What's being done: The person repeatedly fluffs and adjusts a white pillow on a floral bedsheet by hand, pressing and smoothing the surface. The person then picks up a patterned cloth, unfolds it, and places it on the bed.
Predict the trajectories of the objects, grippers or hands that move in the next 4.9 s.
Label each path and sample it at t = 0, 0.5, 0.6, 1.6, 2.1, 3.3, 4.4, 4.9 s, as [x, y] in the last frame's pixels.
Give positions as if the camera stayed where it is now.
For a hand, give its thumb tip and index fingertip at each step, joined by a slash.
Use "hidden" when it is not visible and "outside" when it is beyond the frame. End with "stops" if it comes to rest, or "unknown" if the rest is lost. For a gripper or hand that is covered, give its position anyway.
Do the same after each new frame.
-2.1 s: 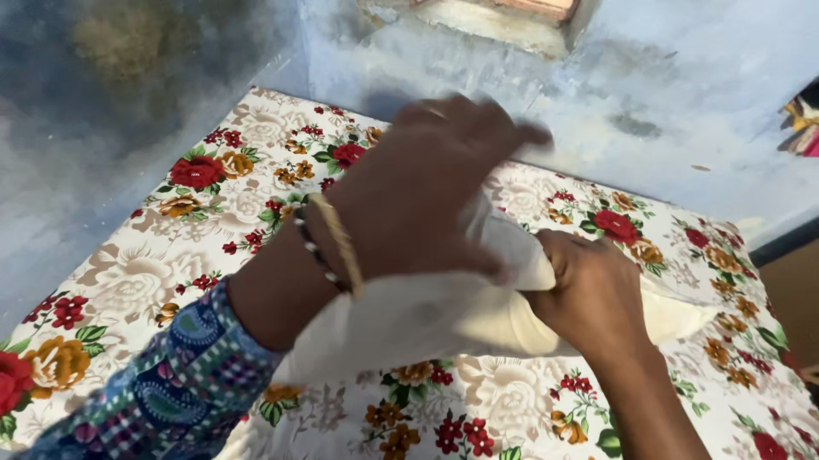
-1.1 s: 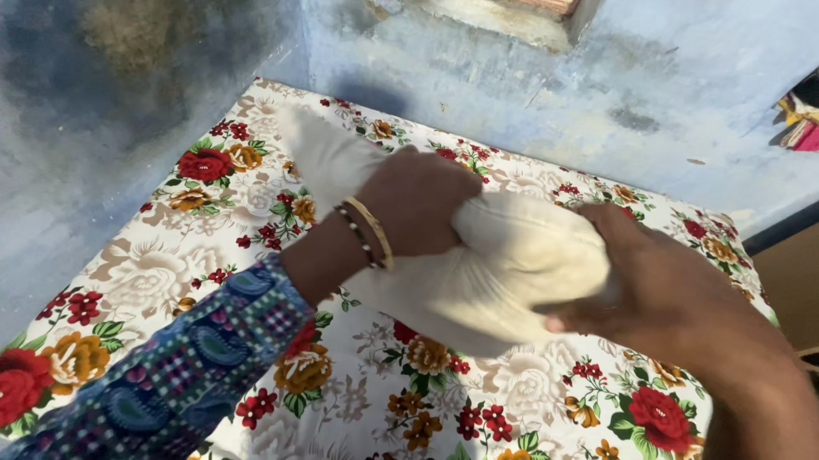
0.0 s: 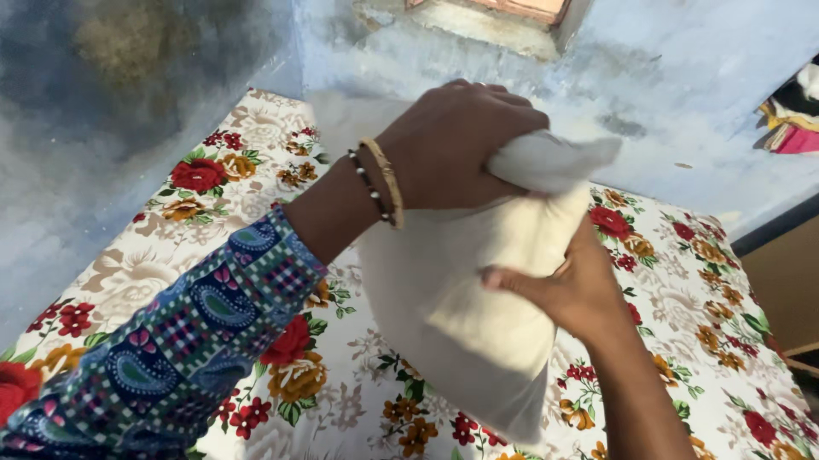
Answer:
white pillow: [467, 249] [454, 204] [460, 194] [462, 307] [463, 297] [454, 308] [489, 282] [481, 298]
left hand: [528, 192]/[533, 147] [458, 36]/[461, 12] [437, 9]/outside [428, 298]/[429, 269] [404, 253]/[392, 235] [457, 278]/[454, 256] [358, 259]/[362, 258] [446, 313]/[447, 284]
right hand: [490, 274]/[521, 207] [544, 280]/[562, 262] [576, 261]/[594, 245] [439, 310]/[456, 284] [506, 314]/[527, 298] [512, 308]/[526, 289] [721, 344]/[735, 340] [450, 343]/[472, 295]

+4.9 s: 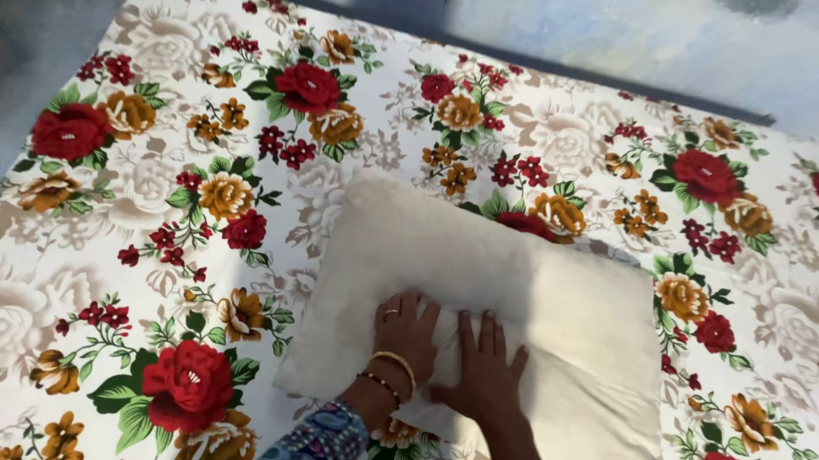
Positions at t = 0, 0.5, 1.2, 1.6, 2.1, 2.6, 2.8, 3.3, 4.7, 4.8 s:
white pillow: [480, 326] [494, 328] [493, 324] [482, 341] [488, 346] [477, 368] [483, 364] [490, 365] [484, 378] [485, 372]
left hand: [429, 350]/[432, 304] [410, 366]/[427, 341] [362, 352]/[375, 322] [374, 392]/[374, 374] [331, 388]/[347, 354] [339, 416]/[357, 392] [340, 422]/[355, 377] [359, 341]/[363, 337] [408, 374]/[412, 286] [420, 378]/[428, 291]
right hand: [434, 396]/[467, 317] [467, 369]/[467, 352] [410, 367]/[413, 322] [422, 395]/[414, 371] [385, 398]/[377, 365] [380, 400]/[384, 333] [390, 385]/[382, 308] [381, 381]/[386, 335] [463, 406]/[454, 288] [457, 391]/[453, 288]

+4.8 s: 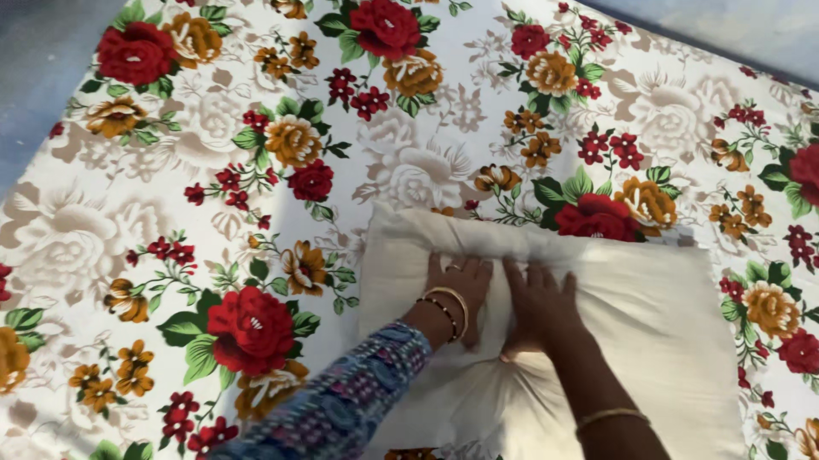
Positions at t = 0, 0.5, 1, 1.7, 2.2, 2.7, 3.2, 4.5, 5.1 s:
white pillow: [537, 345] [539, 354] [481, 302] [467, 316] [467, 321] [462, 311] [514, 289] [438, 217] [438, 217]
left hand: [471, 343]/[486, 260] [478, 309]/[479, 292] [487, 287]/[503, 235] [514, 298]/[518, 275] [522, 328]/[529, 284] [507, 346]/[508, 330] [535, 321]/[568, 276] outside unknown
right hand: [506, 359]/[510, 260] [487, 321]/[498, 294] [539, 348]/[560, 253] [522, 303]/[531, 287] [511, 383]/[538, 291] [517, 353]/[523, 340] [534, 355]/[573, 318] outside unknown

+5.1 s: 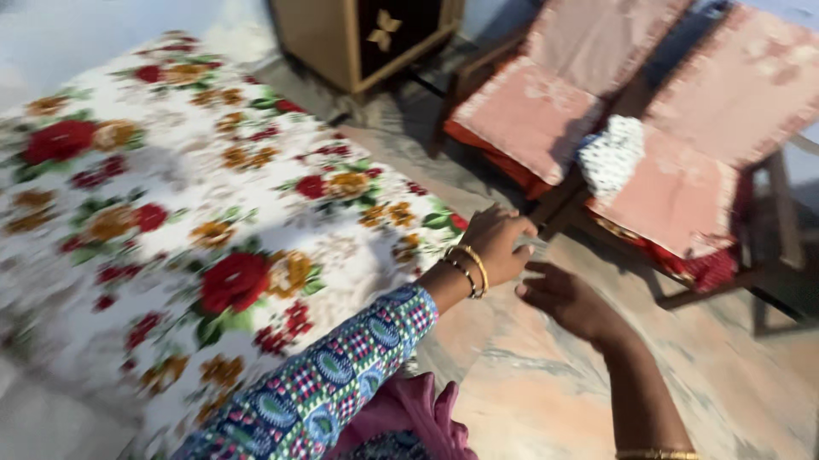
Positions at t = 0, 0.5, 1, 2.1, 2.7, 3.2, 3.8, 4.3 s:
white cloth with dark spotted pattern: [612, 156] [612, 156] [612, 156] [603, 202] [579, 151] [451, 125] [51, 400] outside
left hand: [529, 248]/[530, 235] [575, 201]/[577, 195] [629, 140]/[629, 136] [547, 170]/[547, 170] [560, 159]/[544, 128] [418, 99]/[406, 86] outside outside
right hand: [520, 293]/[523, 272] [570, 245]/[576, 231] [613, 167]/[608, 156] [577, 242]/[576, 229] [568, 123]/[568, 108] [470, 31]/[474, 4] [126, 347]/[92, 337] outside

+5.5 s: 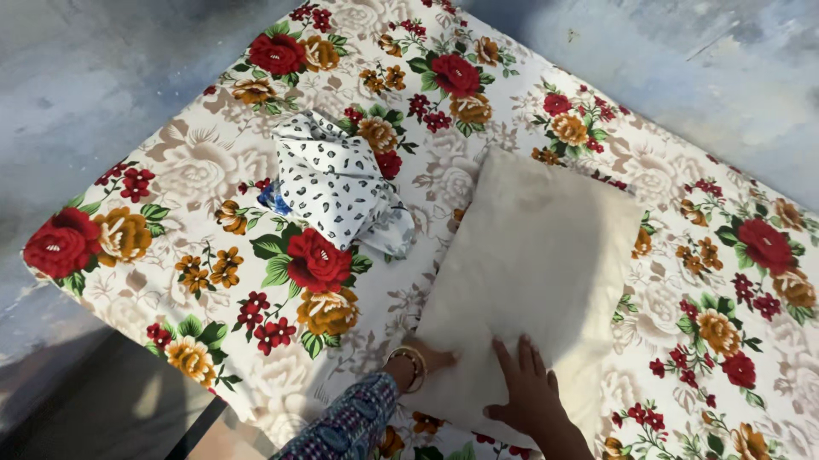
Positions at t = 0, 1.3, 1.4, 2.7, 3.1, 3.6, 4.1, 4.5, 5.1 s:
white pillow: [525, 294] [619, 335] [615, 342] [598, 285] [578, 279] [582, 275] [536, 259] [574, 293] [568, 309]
left hand: [461, 353]/[428, 333] outside outside [764, 356]/outside [716, 314]/[749, 268] [757, 335]/[817, 290] [790, 358]/outside [815, 299]/outside [635, 306]/[639, 302]
right hand: [485, 417]/[498, 338] [717, 336]/[751, 288] [711, 326]/[749, 292] [743, 366]/[737, 327] [758, 452]/[803, 355] [771, 409]/[809, 319] [663, 362]/[686, 321] [653, 420]/[687, 342] [618, 428]/[666, 319]

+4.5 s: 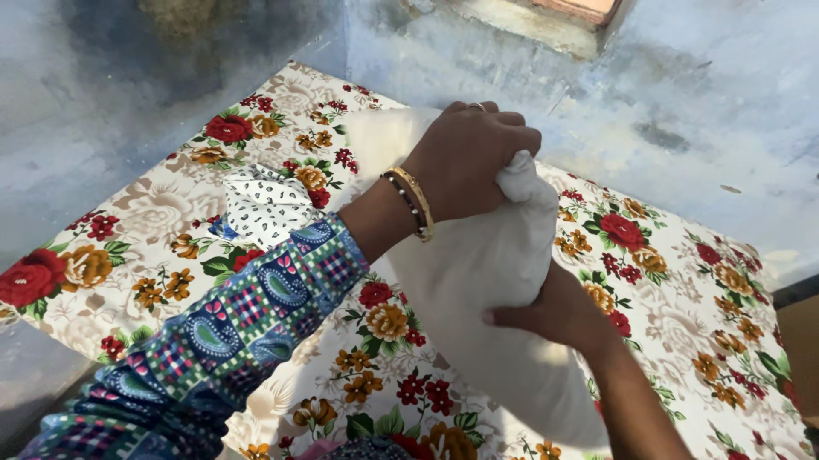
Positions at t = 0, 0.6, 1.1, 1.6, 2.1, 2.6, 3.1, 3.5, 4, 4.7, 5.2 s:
white pillow: [480, 262] [483, 279] [485, 286] [445, 294] [451, 307] [440, 309] [449, 317] [447, 322] [439, 312] [446, 321] [444, 325]
left hand: [511, 179]/[519, 161] [468, 229]/[473, 227] [480, 247]/[495, 237] [390, 321]/[404, 299] [400, 343]/[426, 308] [392, 363]/[413, 335] [437, 304]/[436, 301] [423, 309]/[440, 302] [416, 243]/[413, 234] [416, 270]/[424, 254] [416, 286]/[417, 267]
right hand: [494, 300]/[511, 248] [479, 315]/[494, 236] [496, 272]/[504, 254] [456, 361]/[459, 325] [436, 348]/[448, 310] [450, 311]/[456, 294] [441, 347]/[441, 327] [459, 314]/[467, 331] [453, 327]/[453, 329] [430, 304]/[433, 319] [422, 292]/[430, 307]

